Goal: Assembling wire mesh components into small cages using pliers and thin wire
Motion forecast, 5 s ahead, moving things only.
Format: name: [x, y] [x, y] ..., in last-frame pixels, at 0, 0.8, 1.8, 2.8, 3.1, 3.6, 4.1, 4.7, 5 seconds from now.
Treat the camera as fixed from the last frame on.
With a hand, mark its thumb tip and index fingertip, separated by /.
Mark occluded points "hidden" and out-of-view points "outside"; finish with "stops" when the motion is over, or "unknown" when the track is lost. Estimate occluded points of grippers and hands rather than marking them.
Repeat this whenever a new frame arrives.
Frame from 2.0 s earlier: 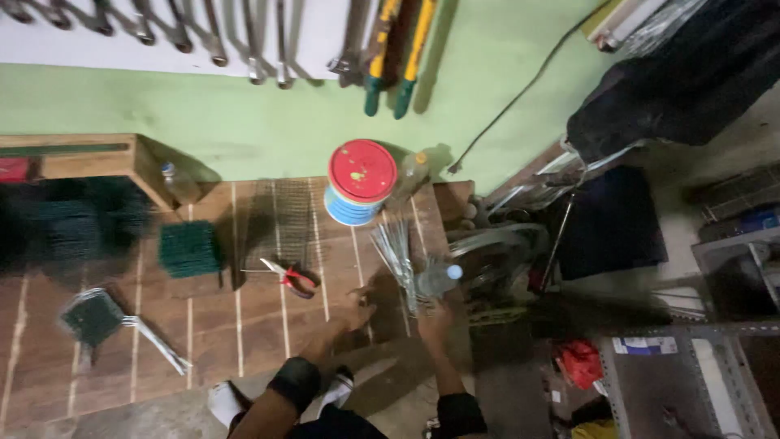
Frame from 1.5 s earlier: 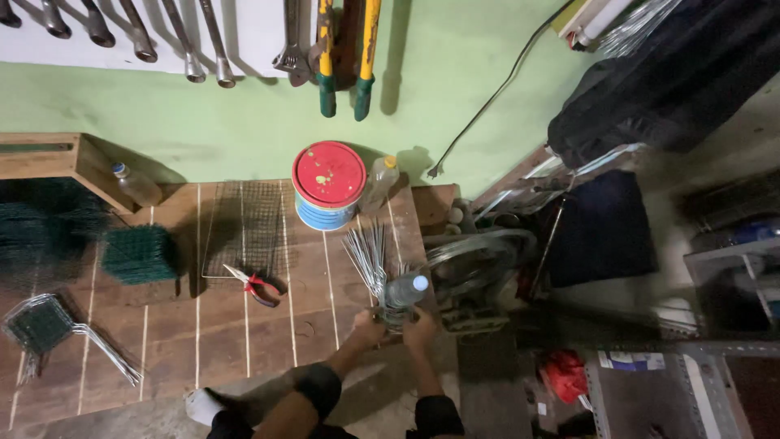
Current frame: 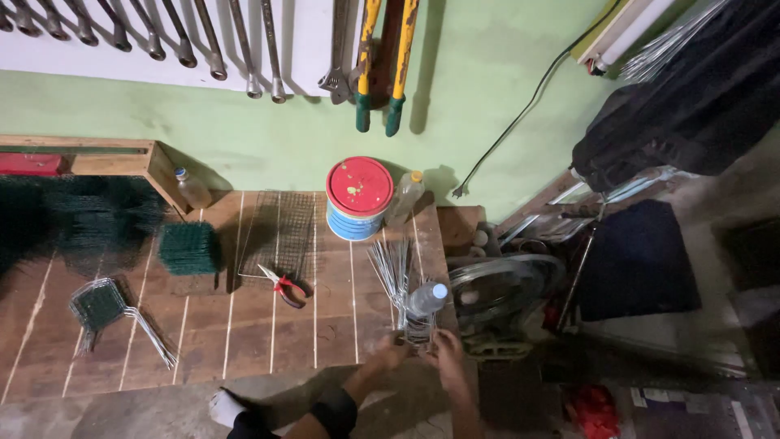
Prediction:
bent silver wire frame: [418, 338] [441, 341] [284, 232] [81, 215] [75, 207] [70, 198] [54, 182] [37, 193] [31, 199]
green wire mesh square: hidden hidden hidden hidden hidden [148, 233] [185, 215] [180, 222] [185, 226]
left hand: [413, 343]/[410, 334] [424, 344]/[425, 333] [260, 255]/[266, 233] [73, 234]/[84, 213] [74, 228]/[84, 207] [72, 220]/[78, 198] [58, 203]/[66, 184] [44, 215]/[50, 196] [39, 222]/[45, 204]
right hand: [436, 335]/[433, 331] [459, 317]/[456, 309] [302, 281]/[317, 258] [173, 265]/[190, 226] [173, 254]/[187, 219] [161, 233]/[160, 223] [193, 194]/[201, 186] [182, 202]/[189, 201] [193, 197]/[200, 198]

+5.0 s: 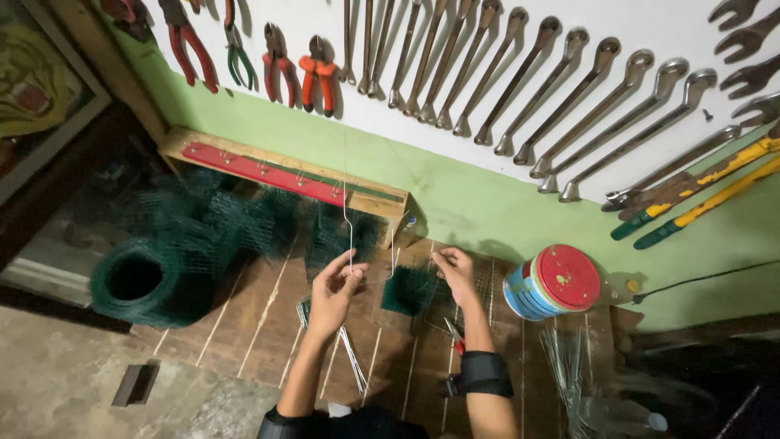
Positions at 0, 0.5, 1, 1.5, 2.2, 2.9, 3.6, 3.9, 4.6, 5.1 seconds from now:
bent silver wire frame: [351, 244] [351, 243] [346, 252] [353, 252] [356, 252] [352, 255] [391, 257] [426, 264] [450, 260] [450, 247]
green wire mesh square: [418, 278] [416, 275] [423, 287] [419, 286] [415, 277] [418, 274] [443, 271] [448, 276] [470, 276] [459, 268]
left hand: [358, 270]/[355, 249] [358, 271]/[354, 250] [354, 276]/[350, 255] [361, 278]/[357, 256] [361, 280]/[358, 260] [357, 282]/[356, 262] [391, 282]/[388, 257] [427, 293]/[426, 266] [447, 291]/[447, 263] [439, 275]/[441, 252]
right hand: [434, 254]/[437, 254] [428, 253]/[432, 253] [434, 273]/[442, 262] [432, 275]/[439, 269] [404, 269]/[433, 259] [401, 276]/[445, 252] [450, 278]/[472, 260] [447, 288]/[468, 269] [493, 284]/[502, 277] [482, 283]/[487, 273]

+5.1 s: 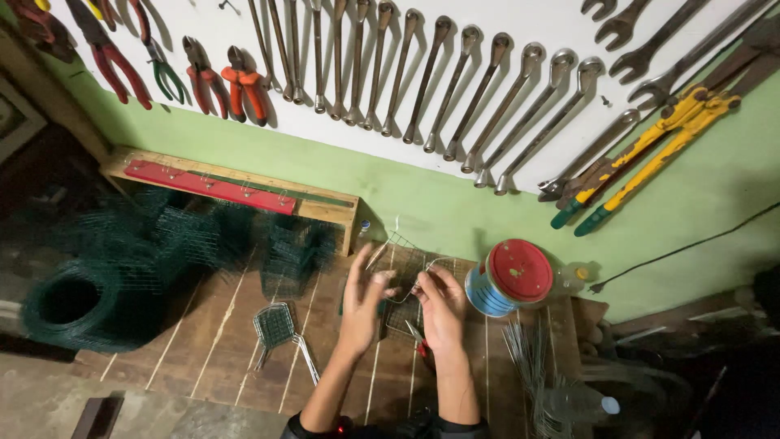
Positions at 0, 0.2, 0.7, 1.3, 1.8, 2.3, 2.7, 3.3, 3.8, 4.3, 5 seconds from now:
bent silver wire frame: [388, 244] [387, 243] [383, 248] [372, 247] [382, 246] [384, 248] [386, 250] [389, 253] [385, 251] [377, 252] [337, 234]
green wire mesh square: [397, 263] [397, 264] [393, 268] [389, 273] [390, 272] [390, 276] [392, 278] [396, 282] [391, 281] [384, 281] [343, 268]
left hand: [372, 271]/[378, 249] [400, 289]/[362, 245] [403, 298]/[380, 253] [392, 293]/[365, 251] [393, 296]/[372, 247] [395, 303]/[373, 253] [401, 307]/[378, 257] [404, 312]/[382, 261] [401, 310]/[377, 261] [397, 307]/[374, 264] [356, 287]/[332, 244]
right hand: [424, 278]/[429, 267] [423, 278]/[430, 270] [440, 272]/[434, 264] [428, 278]/[425, 260] [430, 284]/[424, 275] [432, 293]/[427, 277] [434, 296]/[428, 278] [444, 294]/[437, 286] [432, 290]/[448, 276] [424, 286]/[442, 271] [417, 348]/[425, 330]

